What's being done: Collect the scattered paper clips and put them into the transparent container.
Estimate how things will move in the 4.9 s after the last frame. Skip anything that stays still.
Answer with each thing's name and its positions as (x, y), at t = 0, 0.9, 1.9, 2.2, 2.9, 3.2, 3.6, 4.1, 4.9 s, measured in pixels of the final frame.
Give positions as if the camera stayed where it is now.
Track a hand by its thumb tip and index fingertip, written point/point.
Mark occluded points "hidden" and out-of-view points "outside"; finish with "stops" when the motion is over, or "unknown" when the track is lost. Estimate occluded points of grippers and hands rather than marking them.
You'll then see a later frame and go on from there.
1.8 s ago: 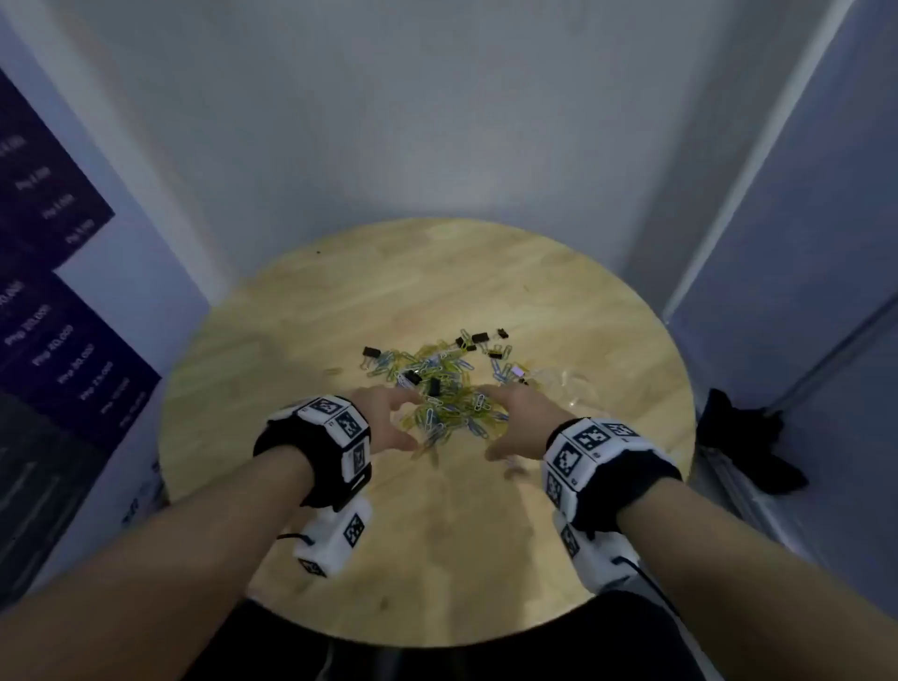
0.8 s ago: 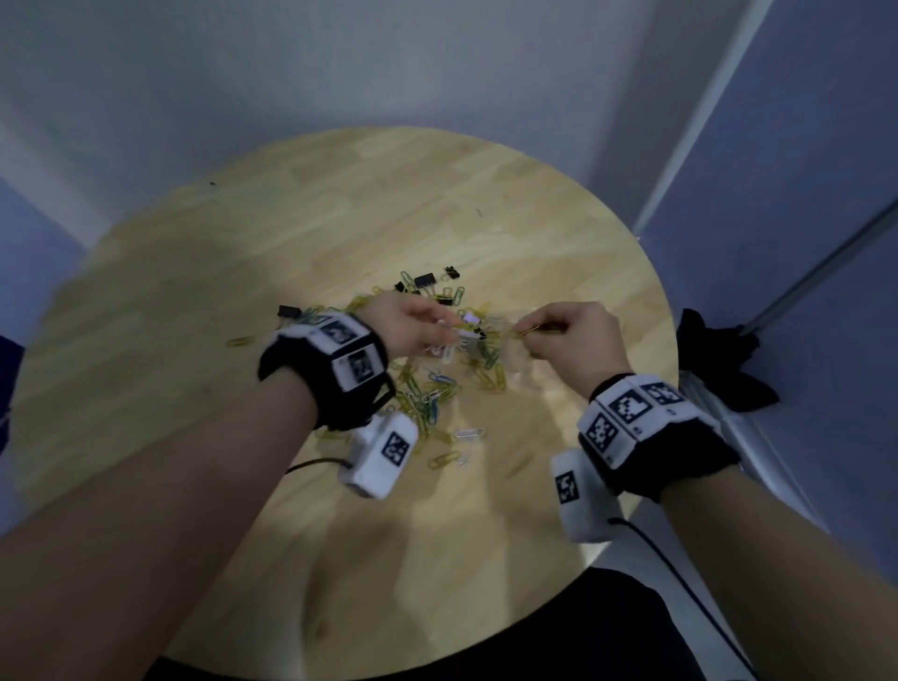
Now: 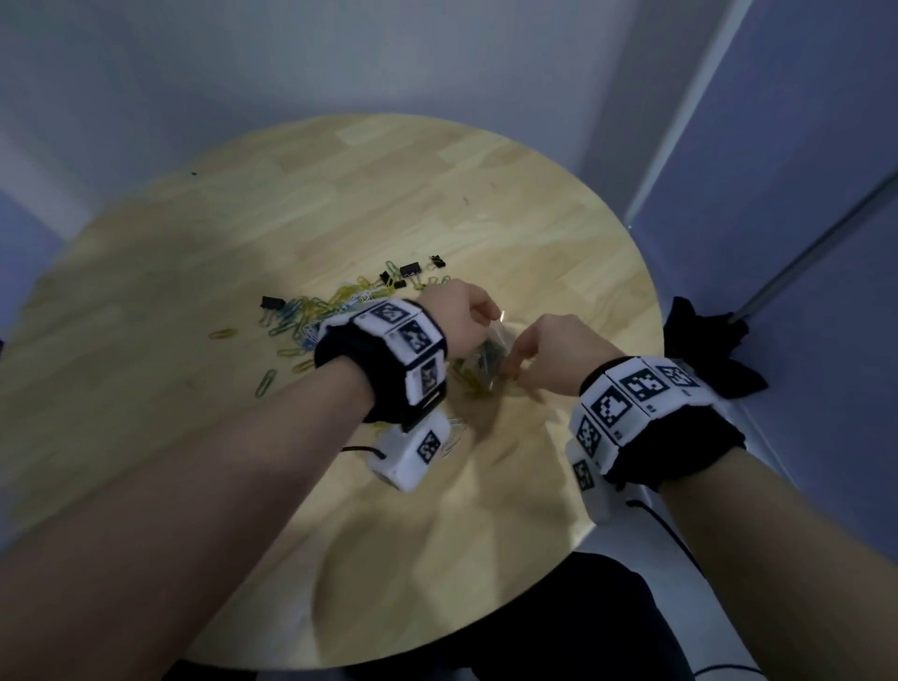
bunch of colored paper clips: (323, 312) (372, 383) (358, 393) (364, 394) (371, 335) (443, 335) (322, 341) stops
left hand: (484, 322)/(499, 318) (355, 351)/(350, 314) (375, 412)/(388, 360) (376, 382)/(380, 368) (405, 302)/(401, 299) (472, 305)/(471, 307) (497, 320)/(498, 318) (493, 350)/(505, 347) (386, 433)/(395, 409)
right hand: (517, 374)/(505, 373) (389, 432)/(408, 342) (408, 410)/(394, 389) (418, 385)/(402, 375) (505, 321)/(508, 312) (526, 357)/(517, 348) (530, 370)/(513, 351) (515, 368)/(503, 367) (452, 415)/(442, 380)

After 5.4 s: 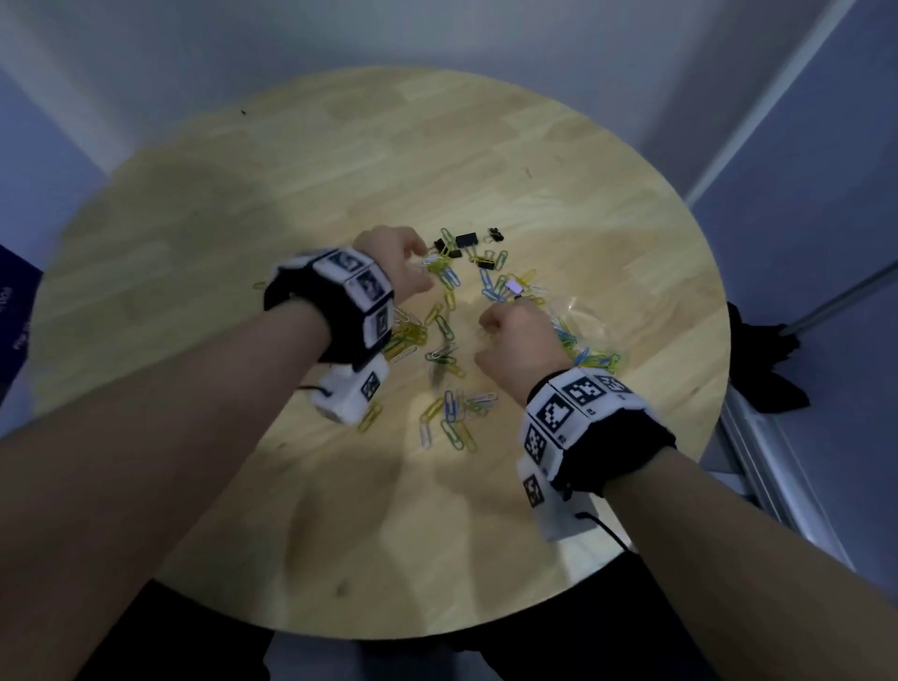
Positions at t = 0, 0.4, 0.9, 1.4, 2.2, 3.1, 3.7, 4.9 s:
transparent round container: (586, 341) (586, 341) (586, 341) (586, 341) (586, 341) (586, 341) (545, 369) (500, 365)
bunch of colored paper clips: (425, 330) (436, 341) (430, 358) (406, 367) (401, 334) stops
left hand: (433, 273)/(426, 249) (429, 302)/(436, 301) (415, 393)/(440, 332) (400, 367)/(416, 332) (406, 302)/(397, 308) (586, 307)/(585, 297) (512, 336)/(511, 322) (486, 321)/(491, 324)
right hand: (482, 350)/(480, 320) (474, 367)/(469, 336) (447, 439)/(449, 344) (425, 403)/(417, 353) (469, 328)/(474, 312) (589, 327)/(595, 317) (547, 360)/(530, 340) (491, 361)/(495, 346)

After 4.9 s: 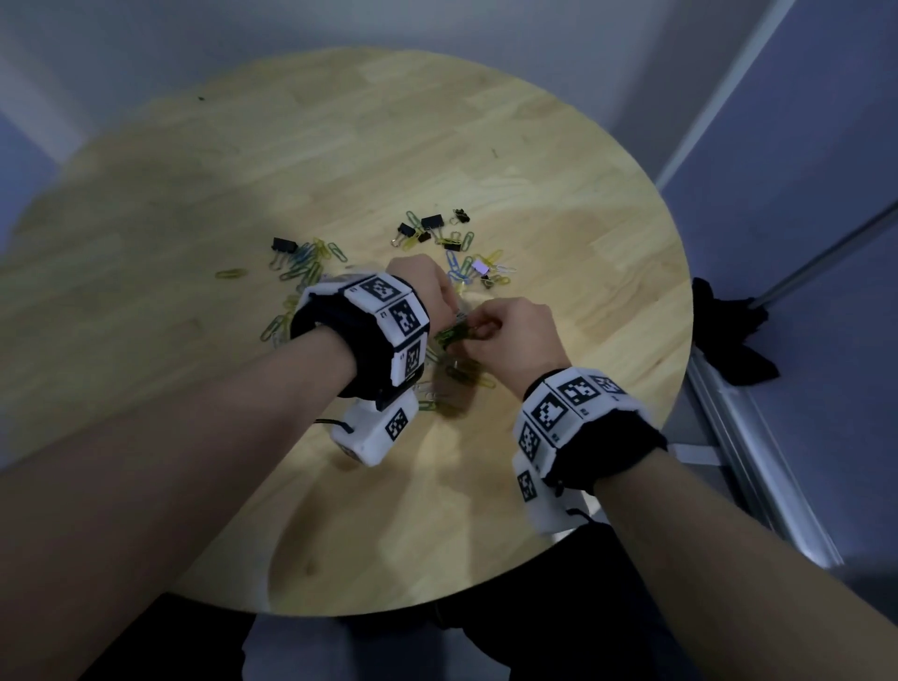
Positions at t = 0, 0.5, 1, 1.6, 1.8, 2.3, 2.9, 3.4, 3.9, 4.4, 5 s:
transparent round container: (463, 344) (473, 341) (473, 328) (496, 316) stops
bunch of colored paper clips: (299, 281) (299, 281) (299, 281) (299, 281) (299, 281) (299, 281) (330, 354) (325, 345) (331, 336) (443, 361) (443, 361)
black binder clip: hidden hidden hidden hidden (322, 327) (293, 299) hidden hidden hidden hidden (274, 303)
left hand: (448, 301)/(455, 304) (455, 310)/(457, 309) (422, 297)/(424, 282) (358, 289)/(375, 290) (330, 298)/(340, 280) (293, 309)/(302, 296) (341, 311)/(357, 293) (351, 384)/(356, 316) (360, 332)/(360, 319) (464, 282)/(463, 270) (490, 305)/(502, 296)
right hand: (456, 341)/(461, 326) (495, 330)/(491, 321) (492, 314)/(486, 303) (420, 379)/(412, 334) (391, 393)/(405, 309) (422, 354)/(406, 343) (379, 382)/(384, 316) (374, 353)/(355, 323) (393, 325)/(383, 314) (517, 304)/(516, 288) (514, 319)/(509, 298)

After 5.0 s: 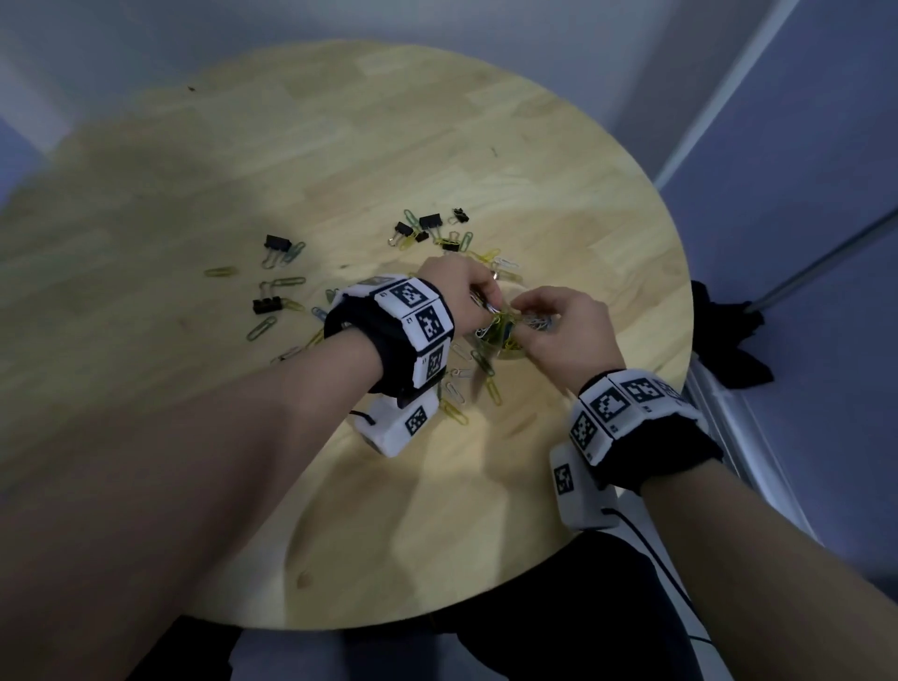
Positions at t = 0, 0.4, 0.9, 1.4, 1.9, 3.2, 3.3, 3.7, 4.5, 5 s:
transparent round container: (505, 331) (505, 331) (491, 329) (476, 324) (476, 324) (481, 311) (515, 314) (540, 300) (534, 306) (534, 306)
bunch of colored paper clips: (467, 379) (467, 379) (467, 379) (467, 379) (467, 379) (467, 379) (467, 379) (467, 379) (353, 360) (342, 363)
left hand: (490, 309)/(502, 299) (464, 290)/(490, 292) (473, 303)/(489, 286) (452, 299)/(471, 291) (465, 328)/(463, 318) (329, 296)/(330, 283) (322, 312)/(326, 297) (336, 282)/(342, 273) (345, 312)/(361, 296) (321, 393)/(325, 352)
right hand: (514, 323)/(509, 301) (497, 314)/(487, 301) (485, 327)/(487, 288) (481, 323)/(469, 313) (470, 334)/(471, 320) (470, 354)/(474, 343) (449, 391)/(463, 352) (472, 349)/(487, 319) (431, 378)/(450, 309) (403, 410)/(418, 312)

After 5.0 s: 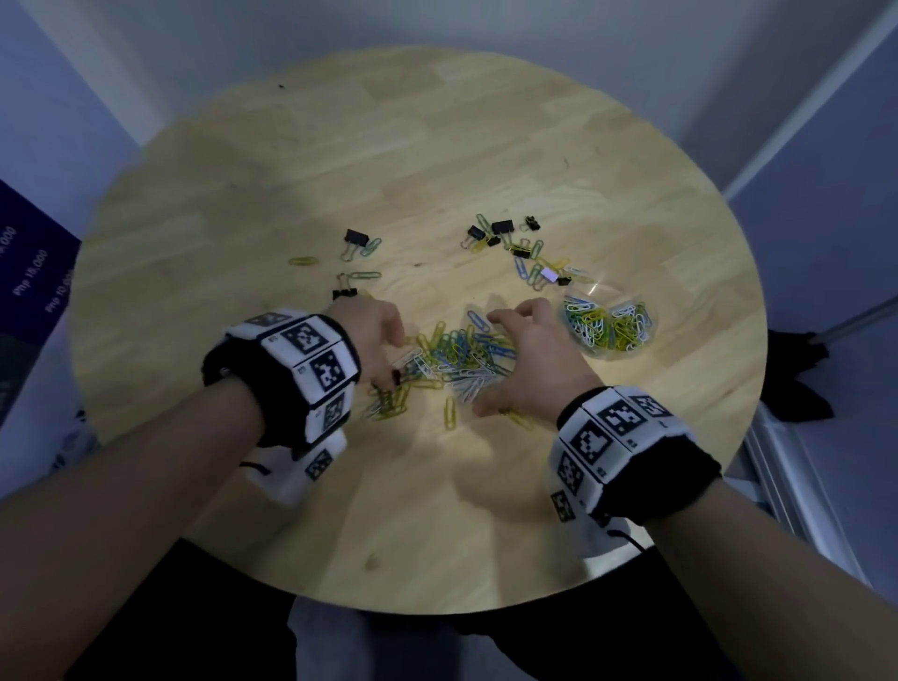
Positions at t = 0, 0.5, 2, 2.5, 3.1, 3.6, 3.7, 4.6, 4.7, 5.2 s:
transparent round container: (608, 319) (608, 319) (608, 319) (608, 319) (608, 319) (570, 328) (569, 329) (557, 327) stops
bunch of colored paper clips: (452, 358) (449, 365) (516, 403) stops
left hand: (394, 385)/(398, 346) (343, 358)/(333, 326) (460, 312)/(460, 297) (572, 296)/(569, 276) (546, 298)/(537, 279) (514, 299)/(514, 285) (513, 300)/(515, 285) (576, 308)/(573, 284) (586, 310)/(583, 292) (565, 313)/(568, 288)
right hand: (472, 410)/(490, 315) (475, 410)/(482, 328) (536, 318)/(537, 303) (621, 305)/(625, 291) (654, 306)/(643, 288) (588, 350)/(599, 321) (593, 369)/(595, 335) (600, 324)/(591, 317) (593, 321)/(596, 308) (586, 346)/(585, 326)

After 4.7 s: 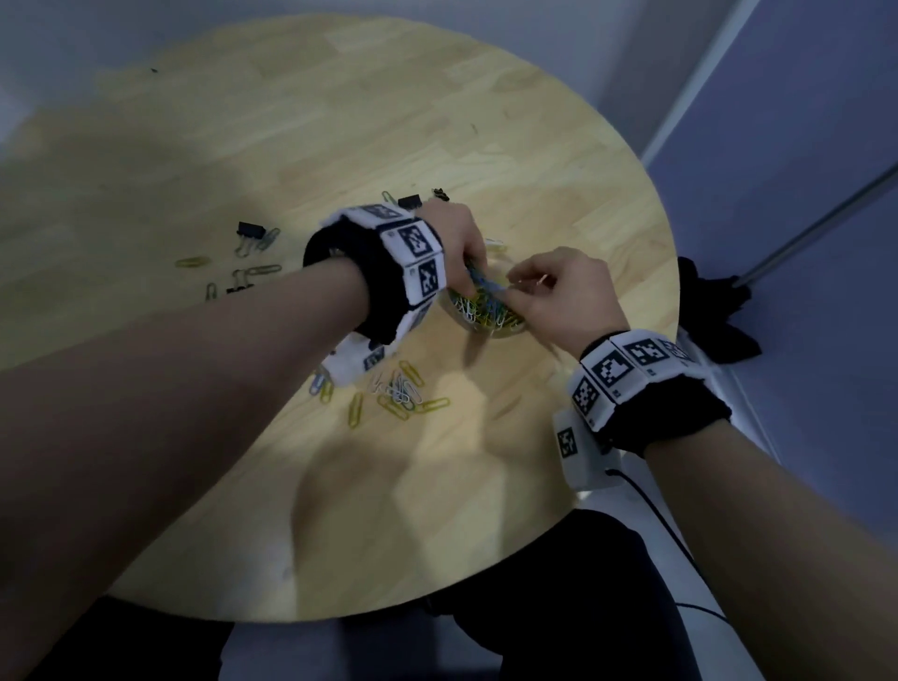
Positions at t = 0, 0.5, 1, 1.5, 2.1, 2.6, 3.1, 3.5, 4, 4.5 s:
small black binder clip: hidden hidden hidden hidden hidden hidden (471, 252) (446, 274) (459, 300) (459, 300)
left hand: (491, 280)/(490, 262) (472, 286)/(475, 259) (464, 274)/(472, 247) (459, 275)/(466, 264) (313, 305)/(322, 290) (360, 289)/(375, 287) (383, 304)/(401, 307) (426, 263)/(427, 255) (353, 225)/(355, 218) (415, 226)/(426, 240)
right hand: (502, 291)/(506, 276) (500, 316)/(498, 296) (494, 291)/(490, 283) (482, 290)/(474, 271) (466, 279)/(454, 267) (445, 256)/(449, 239) (477, 263)/(474, 248) (439, 278)/(441, 253) (459, 253)/(440, 249) (454, 259)/(452, 251)

